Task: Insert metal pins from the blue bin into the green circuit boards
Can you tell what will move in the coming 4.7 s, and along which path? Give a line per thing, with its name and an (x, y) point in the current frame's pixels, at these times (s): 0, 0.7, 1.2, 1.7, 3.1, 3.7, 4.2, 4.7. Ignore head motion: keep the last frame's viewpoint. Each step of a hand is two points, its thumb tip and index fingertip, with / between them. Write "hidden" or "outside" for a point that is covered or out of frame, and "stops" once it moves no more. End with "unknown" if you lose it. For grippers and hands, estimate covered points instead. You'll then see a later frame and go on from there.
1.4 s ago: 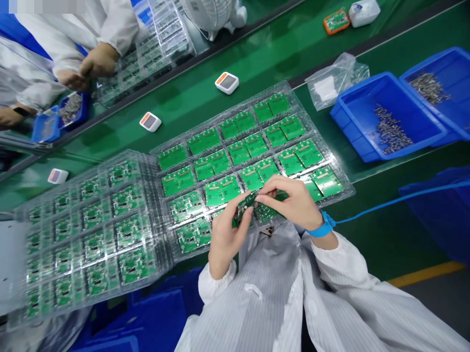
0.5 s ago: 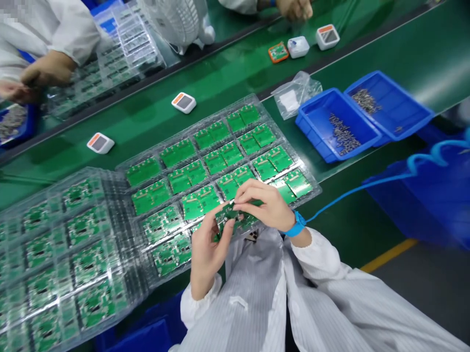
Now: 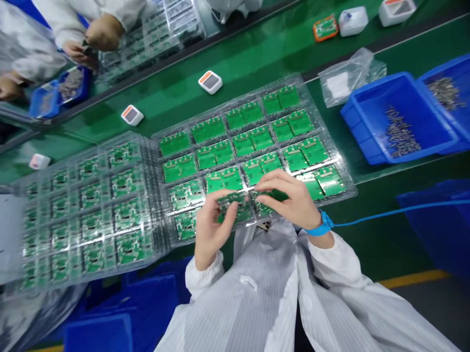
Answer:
left hand: (233, 203)/(231, 192) (228, 205)/(221, 190) (230, 212)/(232, 191) (222, 209)/(223, 196) unknown
right hand: (256, 198)/(254, 192) (257, 195)/(255, 197) (260, 194)/(257, 196) (276, 196)/(275, 194) (382, 135)/(376, 132) (364, 121)/(372, 109) (384, 143)/(376, 141) (389, 133)/(382, 135)

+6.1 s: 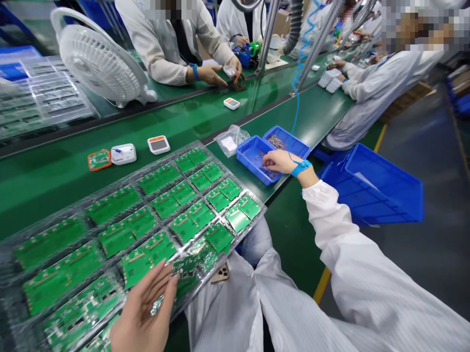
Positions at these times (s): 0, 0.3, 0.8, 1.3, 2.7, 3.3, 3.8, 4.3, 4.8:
green circuit board: (184, 271) (192, 264) stops
left hand: (177, 278)/(162, 263) (185, 272)/(174, 258) (181, 275)/(171, 259) stops
right hand: (266, 168)/(262, 166) (267, 173)/(263, 174) (263, 161)/(261, 160) (260, 168)/(258, 169) (257, 157)/(257, 156) (257, 157)/(258, 155) (262, 156)/(259, 154) (261, 158)/(261, 157) (261, 158)/(261, 158)

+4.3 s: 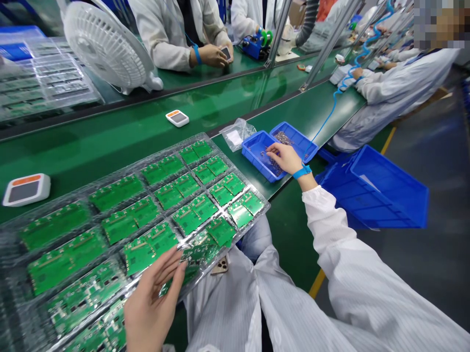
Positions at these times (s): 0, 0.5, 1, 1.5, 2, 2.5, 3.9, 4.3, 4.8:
green circuit board: (192, 255) (192, 255) (193, 255) (194, 253) (202, 243) (191, 232) (158, 245) (173, 242) (170, 236)
small metal pin: hidden hidden hidden hidden (235, 175) (199, 224) (170, 242) (177, 238) (184, 234)
left hand: (183, 264)/(173, 249) (183, 265)/(174, 250) (184, 264)/(175, 249) (183, 263)/(176, 248) (189, 240)/(200, 234) (196, 228)/(201, 227) (156, 247)/(160, 247) (179, 247)/(182, 239) (167, 244)/(167, 235)
right hand: (267, 154)/(267, 153) (267, 154)/(267, 154) (266, 162)/(264, 162) (262, 160)/(260, 160) (234, 179)/(238, 177) (200, 228)/(200, 224) (173, 246)/(174, 248) (176, 236)/(199, 245) (185, 238)/(183, 239)

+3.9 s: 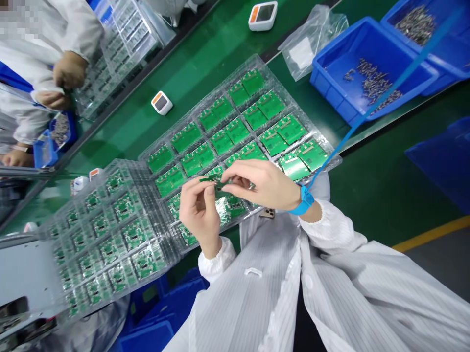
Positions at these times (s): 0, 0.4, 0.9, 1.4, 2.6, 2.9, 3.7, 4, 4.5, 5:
green circuit board: (211, 183) (224, 184) (221, 178) (225, 183) (229, 184) (232, 184) (234, 190) (234, 193) (240, 200) (237, 191)
small metal pin: (220, 183) (226, 181) (233, 178) (234, 182) (241, 174) (242, 174) hidden hidden hidden hidden
left hand: (211, 185)/(214, 185) (229, 188)/(232, 182) (220, 184)/(219, 177) (228, 187)/(230, 180) (229, 186)/(216, 172) (235, 190)/(226, 177) (237, 194)/(230, 183) (238, 196)/(229, 185) (240, 208)/(232, 193) (242, 201)/(229, 182)
right hand: (223, 187)/(224, 188) (225, 178)/(246, 190) (233, 182)/(232, 183) (234, 187)/(237, 189) (241, 174)/(247, 181) (242, 173)/(247, 180) (242, 180)/(244, 178) (243, 185)/(248, 186) (246, 194)/(256, 193) (249, 184)/(257, 183)

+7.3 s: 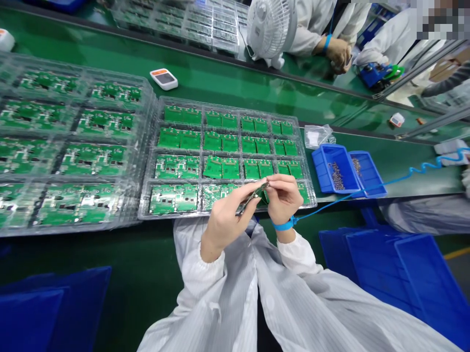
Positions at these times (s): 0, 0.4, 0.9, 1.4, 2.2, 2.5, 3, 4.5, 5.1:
green circuit board: (251, 198) (252, 188) (241, 186) (246, 186) (243, 187) (243, 186) (242, 183) (235, 188) (234, 187)
left hand: (258, 200)/(263, 184) (249, 190)/(245, 178) (248, 184)/(238, 174) (249, 186)/(244, 171) (248, 185)/(240, 175) (248, 185)/(239, 175) (245, 182)/(239, 168) (243, 181)/(244, 182) (242, 179)/(243, 182)
right hand: (267, 186)/(267, 185) (271, 184)/(267, 182) (369, 171)/(362, 168) (363, 182)/(359, 180) (358, 182)/(358, 182) (360, 178)/(359, 181) (367, 172)/(364, 175) (245, 183)/(246, 185) (244, 182)/(245, 184)

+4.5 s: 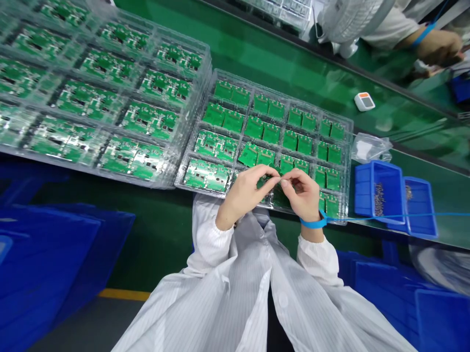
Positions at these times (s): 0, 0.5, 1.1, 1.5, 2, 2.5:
green circuit board: (267, 182) (267, 181) (275, 174) (275, 178) (277, 180) (233, 168)
left hand: (279, 178)/(279, 179) (278, 176)/(278, 179) (274, 178)/(279, 155) (277, 182)/(285, 166) (278, 183)/(289, 168) (241, 170)/(239, 156)
right hand: (280, 180)/(279, 182) (280, 179)/(279, 181) (286, 174)/(288, 181) (287, 173)/(288, 180) (287, 173)/(289, 179) (283, 174)/(278, 176)

